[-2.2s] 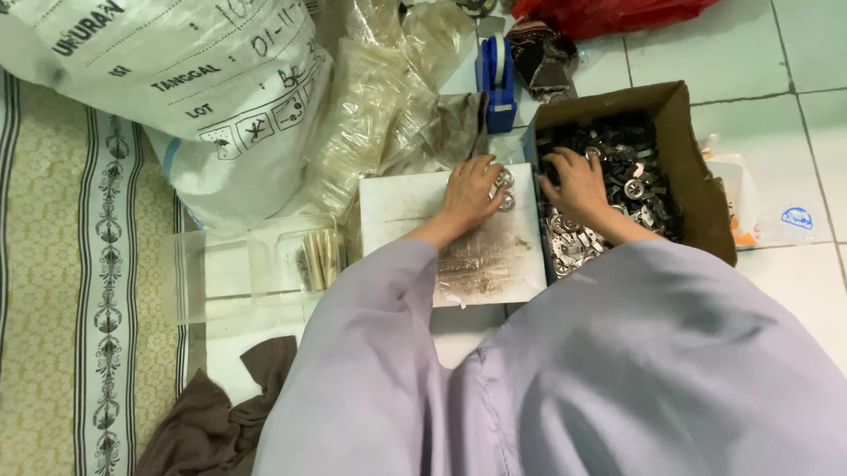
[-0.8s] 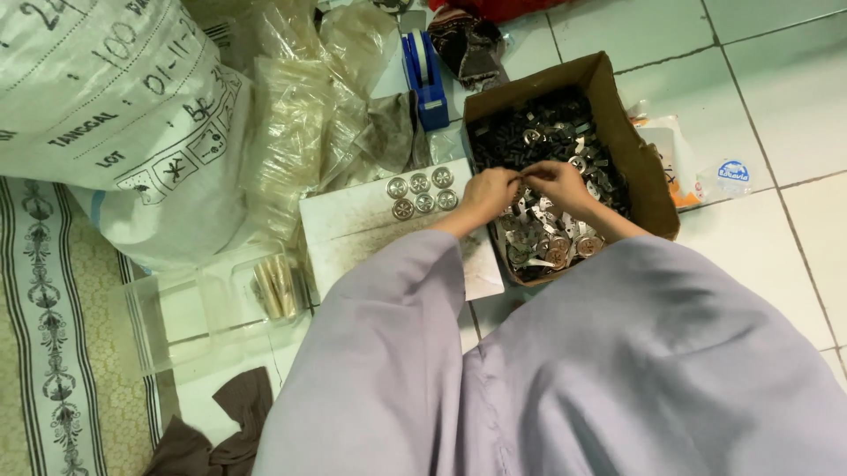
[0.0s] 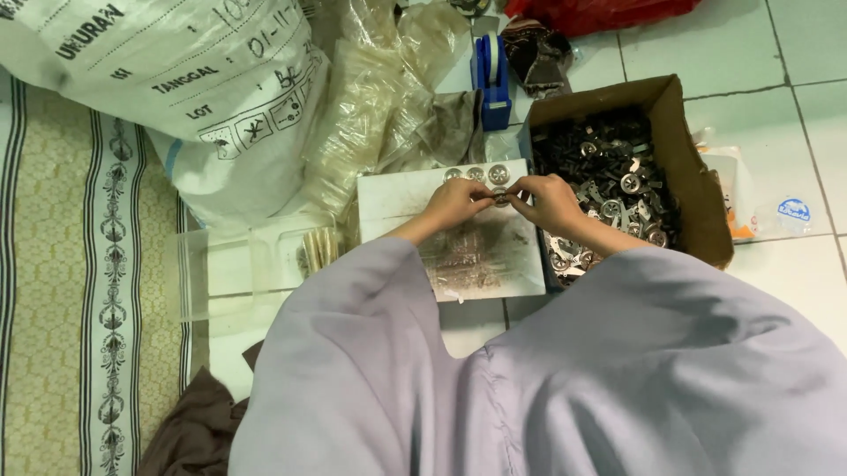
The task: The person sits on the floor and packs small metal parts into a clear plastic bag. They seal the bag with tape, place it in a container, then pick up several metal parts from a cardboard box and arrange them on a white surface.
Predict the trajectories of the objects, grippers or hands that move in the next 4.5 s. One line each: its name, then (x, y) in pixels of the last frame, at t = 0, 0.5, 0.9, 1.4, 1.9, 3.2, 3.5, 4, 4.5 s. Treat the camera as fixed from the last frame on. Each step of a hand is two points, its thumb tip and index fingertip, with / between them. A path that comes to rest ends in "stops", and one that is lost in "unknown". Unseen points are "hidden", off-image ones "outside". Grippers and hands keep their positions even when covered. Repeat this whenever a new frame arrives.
round silver metal disc: (502, 198) (501, 216) (500, 217) (501, 216) hidden (503, 219) stops
round silver metal disc: hidden hidden hidden hidden hidden hidden hidden (536, 164) (453, 197)
left hand: (490, 201)/(493, 196) (489, 232)/(496, 217) (489, 249)/(499, 227) (487, 231)/(493, 211) (519, 214)/(520, 196) (550, 230)/(550, 225) (562, 232)/(560, 219) (536, 163)/(538, 156) (443, 201)/(442, 197)
right hand: (511, 197)/(510, 193) (508, 225)/(514, 227) (509, 227)/(511, 222) (509, 230)/(504, 213) (536, 203)/(530, 177) (562, 237)/(565, 223) (571, 230)/(569, 224) (544, 167)/(545, 163) (454, 194)/(454, 191)

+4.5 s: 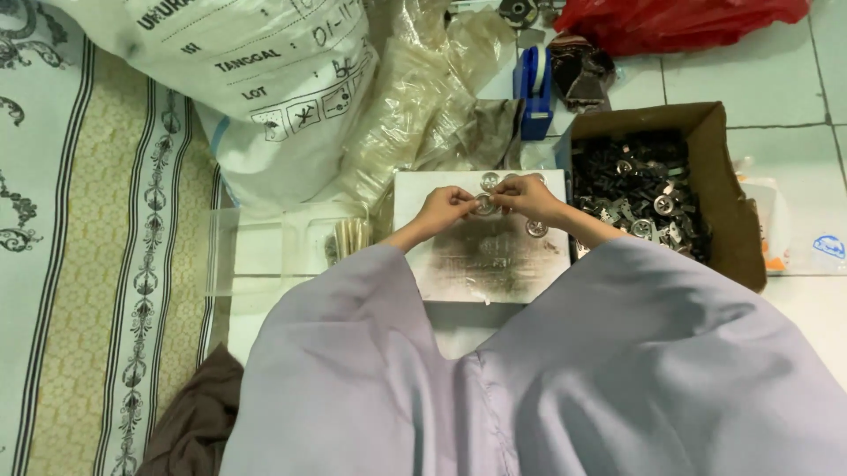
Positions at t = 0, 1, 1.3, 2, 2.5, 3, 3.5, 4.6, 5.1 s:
round silver metal disc: (484, 204) (510, 233) (508, 231) (511, 233) (504, 229) (497, 226) stops
round silver metal disc: hidden hidden hidden hidden hidden hidden hidden (546, 187) (470, 210)
left hand: (477, 205)/(475, 202) (494, 259)/(505, 224) (495, 261)/(503, 229) (497, 267)/(506, 238) (544, 247)/(551, 216) (585, 247)/(590, 231) (571, 243)/(571, 237) (550, 183)/(540, 181) (470, 209)/(465, 204)
right hand: (489, 200)/(489, 197) (514, 229)/(520, 228) (514, 227)/(519, 218) (523, 240)/(522, 228) (565, 206)/(569, 197) (597, 237)/(605, 223) (597, 253)/(596, 233) (549, 179)/(550, 182) (473, 207)/(476, 201)

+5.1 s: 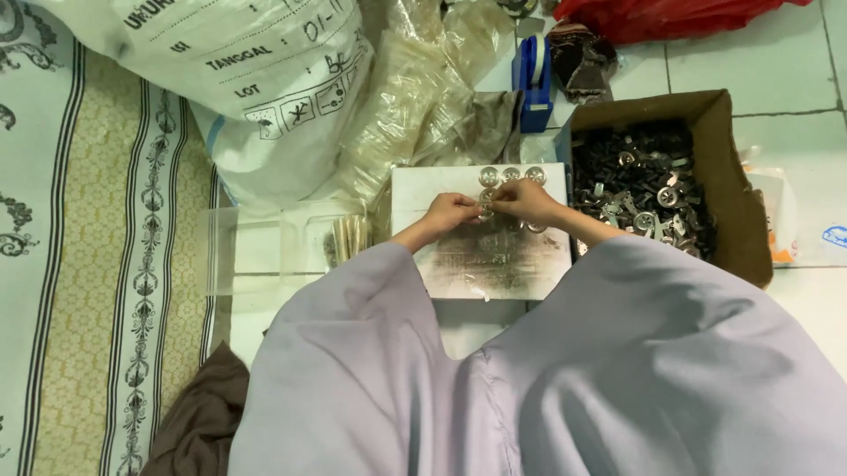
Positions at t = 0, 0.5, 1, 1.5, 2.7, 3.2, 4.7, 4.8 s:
left hand: (485, 209)/(479, 205) (490, 228)/(491, 214) (493, 225)/(502, 197) (494, 221)/(499, 188) (486, 207)/(492, 184) (580, 205)/(590, 180) (572, 238)/(582, 227) (570, 238)/(582, 226)
right hand: (488, 208)/(490, 202) (520, 222)/(515, 204) (515, 224)/(514, 198) (513, 224)/(509, 194) (538, 204)/(532, 181) (604, 197)/(619, 174) (628, 231)/(628, 219) (629, 227)/(630, 216)

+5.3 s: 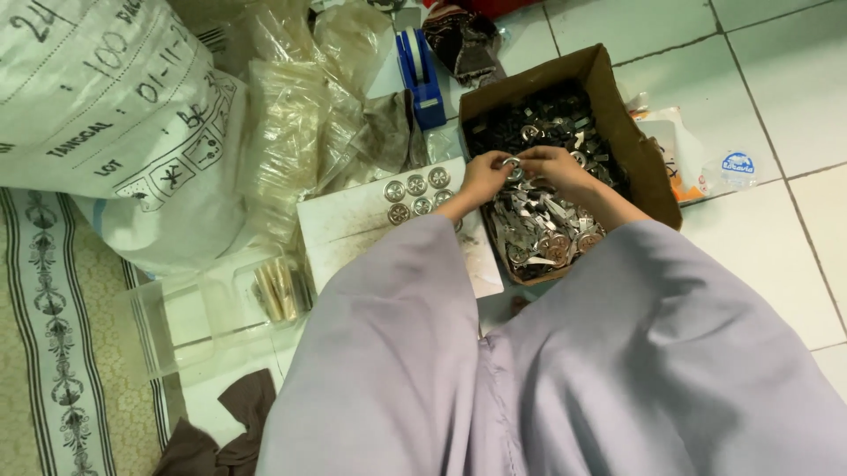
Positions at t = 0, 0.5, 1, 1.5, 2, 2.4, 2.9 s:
round silver metal disc: (512, 168) (408, 198) (377, 230) (383, 236) (380, 226) stops
left hand: (514, 166)/(512, 156) (406, 200)/(400, 192) (371, 235)/(367, 222) (378, 250)/(377, 232) (295, 201)/(277, 190) (290, 188)/(283, 184) (272, 192)/(268, 194)
right hand: (517, 162)/(516, 158) (413, 193)/(410, 187) (384, 227)/(377, 217) (388, 245)/(386, 228) (303, 204)/(304, 183) (281, 188)/(283, 168) (285, 164)/(285, 163)

